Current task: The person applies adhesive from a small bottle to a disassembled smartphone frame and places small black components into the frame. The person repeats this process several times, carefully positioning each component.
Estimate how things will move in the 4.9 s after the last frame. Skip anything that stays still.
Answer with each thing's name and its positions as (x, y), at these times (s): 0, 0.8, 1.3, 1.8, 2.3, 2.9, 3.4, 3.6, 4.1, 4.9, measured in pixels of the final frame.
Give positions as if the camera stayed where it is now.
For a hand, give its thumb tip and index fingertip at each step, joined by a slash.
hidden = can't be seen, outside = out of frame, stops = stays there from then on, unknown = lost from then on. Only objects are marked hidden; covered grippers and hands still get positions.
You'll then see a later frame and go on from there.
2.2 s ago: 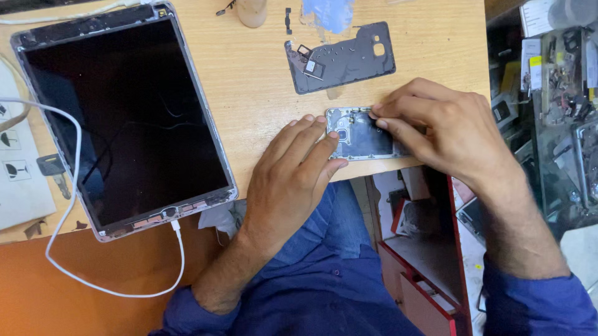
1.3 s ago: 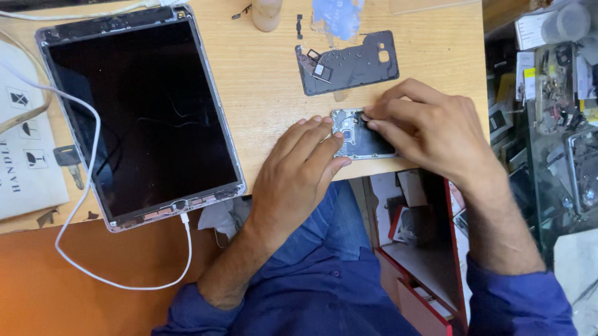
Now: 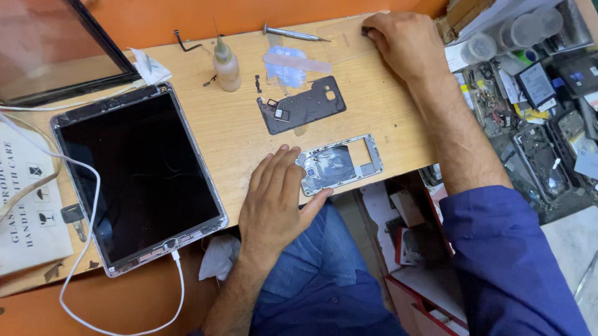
silver smartphone frame: (339, 164) (332, 172) stops
small dark razor blade: (366, 31) (359, 147) (346, 147) (343, 146) (342, 149) (337, 152) (338, 154) (338, 154) (337, 154) (328, 155)
left hand: (328, 194)/(302, 175) (337, 214)/(320, 164) (335, 209)/(322, 162) (333, 210)/(320, 157) (333, 209)/(321, 156) (333, 212)/(317, 153) (331, 210)/(324, 158) (332, 209)/(323, 158) (332, 208)/(322, 157) (330, 214)/(319, 159)
right hand: (373, 33)/(373, 27) (363, 152)/(366, 138) (349, 145)/(351, 136) (344, 145)/(347, 137) (344, 149)/(347, 140) (340, 149)/(343, 141) (342, 150)/(344, 143) (341, 149)/(344, 145) (341, 150)/(345, 146) (332, 154)/(335, 147)

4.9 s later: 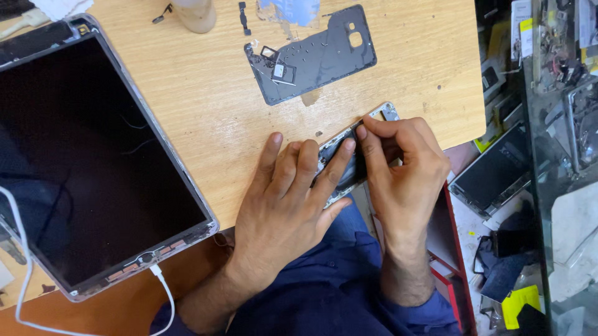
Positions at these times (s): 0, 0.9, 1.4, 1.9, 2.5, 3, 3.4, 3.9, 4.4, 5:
silver smartphone frame: (358, 157) (351, 159) (351, 158) (352, 158) (350, 159) (350, 158) (347, 157) (349, 153) (347, 150) (352, 149)
small dark razor blade: (358, 131) (352, 132) (350, 133) (350, 135) (343, 138) (341, 139) (340, 139) (338, 138) (333, 140) (325, 149)
left hand: (348, 206)/(348, 140) (338, 219)/(318, 144) (337, 216)/(319, 142) (338, 217)/(318, 141) (338, 217)/(318, 139) (339, 217)/(318, 138) (342, 216)/(314, 143) (347, 210)/(303, 160) (342, 213)/(303, 158) (342, 210)/(303, 155)
right hand: (362, 130)/(369, 120) (359, 129)/(364, 119) (354, 134)/(359, 123) (359, 129)/(363, 120) (349, 136)/(353, 127) (349, 140)/(350, 130) (348, 139)/(350, 126) (347, 135)/(346, 130) (338, 140)/(341, 126) (333, 143)/(336, 129)

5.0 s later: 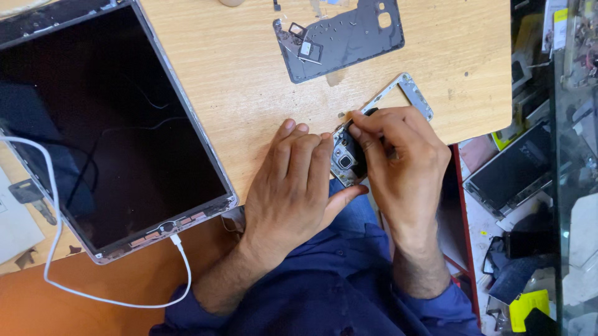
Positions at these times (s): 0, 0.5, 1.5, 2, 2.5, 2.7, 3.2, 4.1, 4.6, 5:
small dark razor blade: (350, 130) (344, 134) (351, 128) (353, 125) (346, 135) (340, 136) (335, 137) (345, 126) (376, 99) (403, 75)
small needle-tip squeeze bottle: (232, 2) (232, 2) (232, 2) (232, 2) (232, 2) (232, 2) (232, 2) (232, 2) (232, 2) outside
left hand: (363, 193)/(328, 134) (358, 195)/(327, 132) (359, 196)/(325, 131) (357, 195)/(324, 133) (356, 193)/(316, 137) (357, 196)/(318, 139) (355, 194)/(318, 139) (352, 192)/(317, 139) (357, 187)/(316, 132) (358, 191)/(310, 128)
right hand: (359, 124)/(364, 110) (351, 130)/(351, 116) (355, 126)/(360, 118) (358, 120)/(362, 113) (351, 131)/(353, 123) (342, 137)/(347, 125) (339, 139)/(337, 126) (355, 131)/(354, 117) (352, 5)/outside outside

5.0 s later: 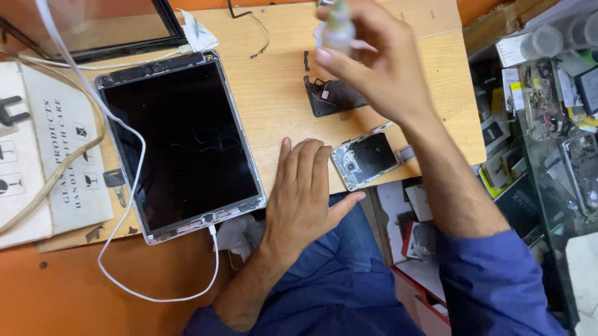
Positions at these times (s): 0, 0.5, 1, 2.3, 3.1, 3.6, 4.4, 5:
silver smartphone frame: (372, 157) (374, 147) (374, 148) (376, 144) (381, 143) (379, 146) stops
small dark razor blade: (391, 118) (415, 97) stops
small needle-tip squeeze bottle: (339, 31) (406, 172) (396, 165) (440, 132) (477, 127) (485, 139) (451, 38) (451, 38)
left hand: (362, 198)/(326, 147) (358, 193)/(326, 143) (359, 194)/(325, 144) (360, 185)/(329, 141) (364, 183)/(333, 140) (361, 183)/(332, 143) (355, 185)/(326, 143) (369, 195)/(348, 139)
right hand: (316, 57)/(325, 16) (395, 186)/(409, 158) (389, 180)/(396, 149) (432, 151)/(447, 124) (455, 148)/(476, 125) (464, 159)/(484, 131) (439, 62)/(484, 39) (416, 100)/(427, 93)

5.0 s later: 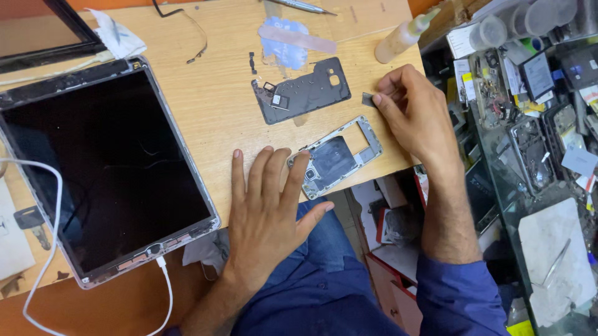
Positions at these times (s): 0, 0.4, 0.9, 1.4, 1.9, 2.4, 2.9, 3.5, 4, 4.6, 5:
silver smartphone frame: (335, 158) (344, 158) (345, 159) (348, 156) (346, 157) (345, 157) (343, 159) (340, 160) stops
small dark razor blade: (370, 100) (377, 109) (376, 127) (373, 121) (369, 125) (368, 126) (362, 130) (357, 131) (351, 136) (342, 139) (353, 132)
left hand: (332, 208)/(303, 153) (347, 198)/(336, 152) (346, 200)/(334, 156) (344, 200)/(337, 156) (344, 199)/(332, 154) (343, 200)/(333, 155) (343, 200)/(333, 156) (340, 200)/(332, 155) stops
right hand: (372, 102)/(383, 93) (377, 115)/(386, 105) (376, 127)/(383, 112) (372, 121)/(376, 108) (371, 125)/(377, 112) (369, 125)/(373, 113) (365, 127)/(371, 115) (358, 130)/(363, 117) (356, 131)/(360, 120) (347, 135)/(351, 122) (357, 131)/(360, 117)

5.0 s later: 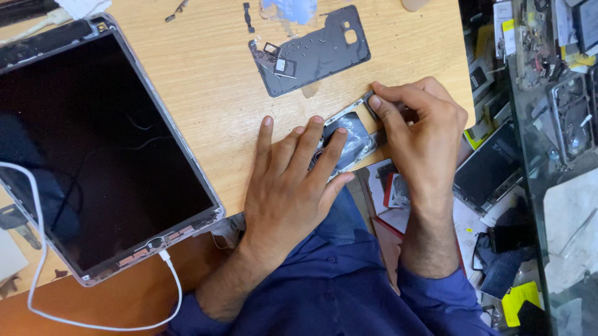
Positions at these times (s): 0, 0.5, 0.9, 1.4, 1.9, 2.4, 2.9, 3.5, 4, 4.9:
small dark razor blade: (371, 101) (374, 102) (366, 104) (341, 118) (332, 124) (336, 120) (342, 117) (332, 122) (327, 127) (319, 127)
left hand: (352, 181)/(341, 131) (351, 180)/(341, 131) (351, 179)/(341, 130) (347, 178)/(339, 129) (349, 178)/(314, 125) (343, 178)/(317, 130) (339, 180)/(318, 131) (337, 182)/(315, 133) (333, 182)/(311, 141) (332, 184)/(307, 150)
right hand: (376, 100)/(381, 82) (378, 100)/(384, 82) (369, 102)/(376, 86) (350, 115)/(354, 100) (341, 121)/(344, 106) (340, 121)/(342, 106) (346, 117)/(350, 99) (334, 123)/(339, 111) (330, 126)/(333, 114) (326, 124)/(327, 110)

